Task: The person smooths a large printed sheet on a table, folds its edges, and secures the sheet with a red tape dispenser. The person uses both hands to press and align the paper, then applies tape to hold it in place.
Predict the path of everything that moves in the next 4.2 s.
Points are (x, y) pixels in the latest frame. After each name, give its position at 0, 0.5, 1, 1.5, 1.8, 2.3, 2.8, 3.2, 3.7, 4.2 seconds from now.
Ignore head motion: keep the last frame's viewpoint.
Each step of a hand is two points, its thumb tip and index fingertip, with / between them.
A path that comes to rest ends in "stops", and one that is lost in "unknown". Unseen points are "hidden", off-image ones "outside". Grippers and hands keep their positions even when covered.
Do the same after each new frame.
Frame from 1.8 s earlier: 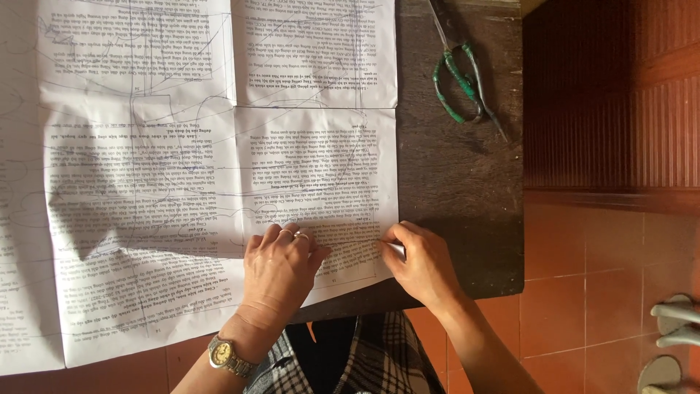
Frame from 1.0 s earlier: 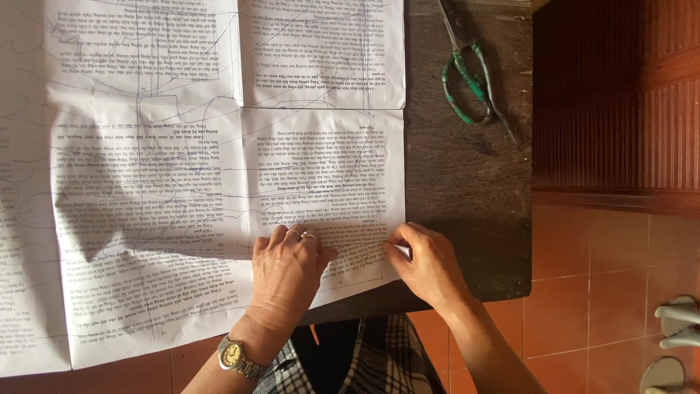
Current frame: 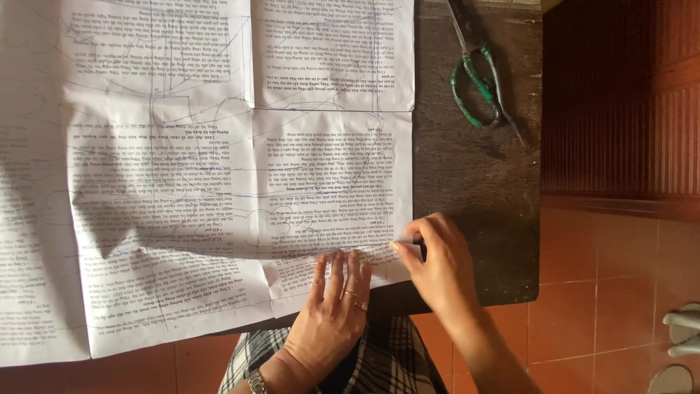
large printed paper sheet: (199, 150) (193, 150) (193, 152) (191, 151) (186, 151) (185, 152) (191, 151) (194, 149) (168, 153) (168, 153)
left hand: (355, 294)/(367, 265) (323, 269)/(319, 254) (306, 253)/(289, 263) (301, 257)/(290, 253) (269, 258)/(257, 258) (263, 250)/(250, 257) (299, 299)/(309, 263) (331, 300)/(342, 254) (291, 290)/(302, 263) (249, 251)/(234, 252)
right hand: (395, 245)/(410, 244) (367, 284)/(353, 252) (358, 287)/(340, 252) (325, 294)/(313, 254) (325, 294)/(310, 254) (325, 293)/(310, 255) (329, 288)/(313, 253) (370, 293)/(387, 248) (304, 273)/(286, 256) (288, 281)/(267, 257)

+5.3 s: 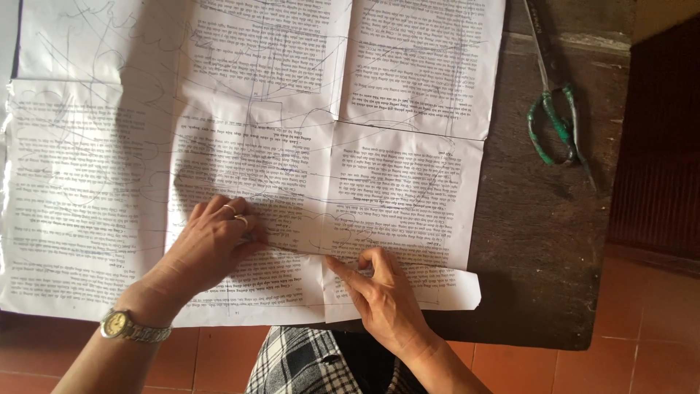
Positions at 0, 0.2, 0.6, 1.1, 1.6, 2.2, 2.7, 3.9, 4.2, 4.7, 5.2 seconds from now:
large printed paper sheet: (252, 150) (254, 149) (254, 151) (251, 150) (275, 151) (283, 158) (242, 149) (245, 151) (245, 160) (248, 161) (253, 150)
left hand: (265, 247)/(263, 240) (279, 254)/(285, 245) (248, 246)/(254, 235) (250, 250)/(248, 236) (325, 296)/(338, 275) (338, 304)/(377, 275) (329, 314)/(337, 276) (258, 337)/(260, 332) (273, 315)/(295, 270) (174, 350)/(195, 334) (373, 270)/(378, 253)
right hand: (347, 284)/(327, 259) (350, 280)/(328, 258) (346, 285)/(329, 260) (346, 283)/(328, 260) (354, 279)/(335, 259) (471, 301)/(477, 268) (381, 290)/(373, 254) (384, 295)/(378, 251) (386, 296)/(378, 253) (386, 294)/(379, 252) (384, 290)/(381, 249)

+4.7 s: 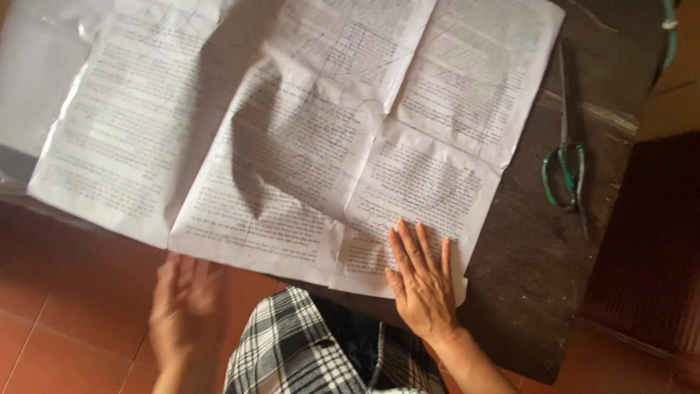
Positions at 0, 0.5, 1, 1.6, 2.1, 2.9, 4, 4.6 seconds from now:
large printed paper sheet: (301, 118) (309, 110) (324, 117) (300, 111) (303, 114) (324, 125) (323, 123) (309, 107)
left hand: (176, 269)/(198, 262) (377, 251)/(386, 236) (379, 257)/(400, 206) (372, 257)/(395, 205) (375, 255)/(395, 204) (377, 265)/(398, 256) (388, 286)/(415, 271) (353, 282)/(377, 255)
right hand: (386, 273)/(390, 232) (385, 268)/(392, 230) (410, 247)/(430, 213) (434, 240)/(446, 204) (465, 237)/(470, 208) (463, 262)/(472, 244) (447, 282)/(447, 271) (429, 288)/(426, 272)

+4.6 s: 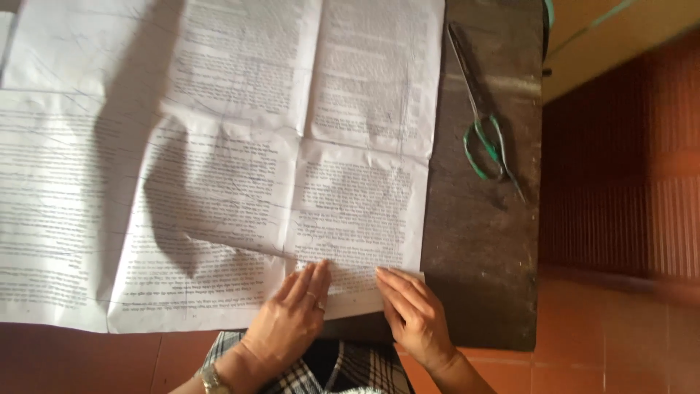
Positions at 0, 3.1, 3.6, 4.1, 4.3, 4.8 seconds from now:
large printed paper sheet: (219, 150) (233, 119) stops
red tape dispenser: hidden outside outside (195, 154) (323, 157) (469, 197)
left hand: (316, 304)/(331, 271) outside unknown

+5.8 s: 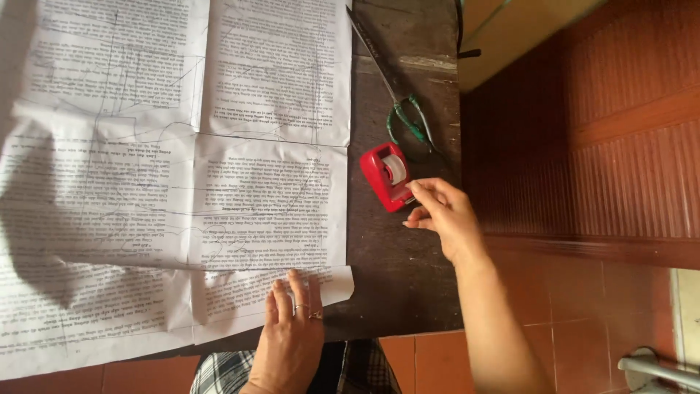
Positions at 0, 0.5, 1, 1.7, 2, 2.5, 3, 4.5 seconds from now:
large printed paper sheet: (153, 162) (148, 166) (148, 166) (151, 168) (151, 169) (153, 167) (152, 169) (164, 178)
small piece of clear tape: hidden hidden hidden hidden hidden (408, 193) (406, 217) (346, 256)
left hand: (309, 314)/(312, 277) (310, 314)/(311, 277) (314, 312)/(314, 275) (314, 311)/(315, 271) (313, 311)/(314, 272) (311, 310)/(313, 272) (305, 313)/(310, 275) (287, 291)/(306, 266)
right hand: (414, 187)/(410, 188) (409, 189)/(410, 193) (413, 196)/(415, 198) (419, 189)/(417, 194) (412, 194)/(410, 194) (411, 194)/(412, 195) (407, 216)/(404, 214) (337, 263)/(342, 247)

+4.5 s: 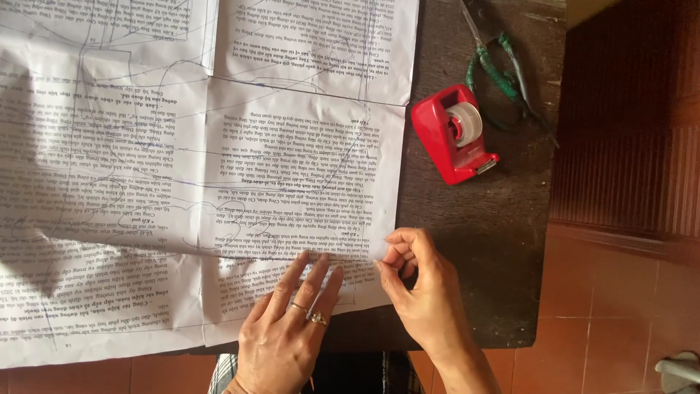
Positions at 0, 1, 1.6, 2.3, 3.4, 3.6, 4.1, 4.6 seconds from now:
large printed paper sheet: (170, 137) (154, 141) (158, 143) (161, 143) (164, 137) (156, 136) (134, 128) (55, 118)
small piece of clear tape: (392, 257) (356, 323) hidden hidden hidden hidden hidden hidden
left hand: (313, 300)/(340, 268) (344, 266)/(335, 269) (343, 266)/(331, 273) (348, 262)/(333, 272) (351, 259)/(335, 264) (349, 259)/(332, 262) (325, 287)/(355, 258) (306, 307)/(317, 259)
right hand: (378, 263)/(387, 244) (384, 270)/(350, 278) (396, 302)/(382, 287) (374, 288)/(364, 279) (367, 296)/(351, 279) (367, 298)/(351, 279) (367, 302)/(355, 285) (372, 304)/(355, 293)

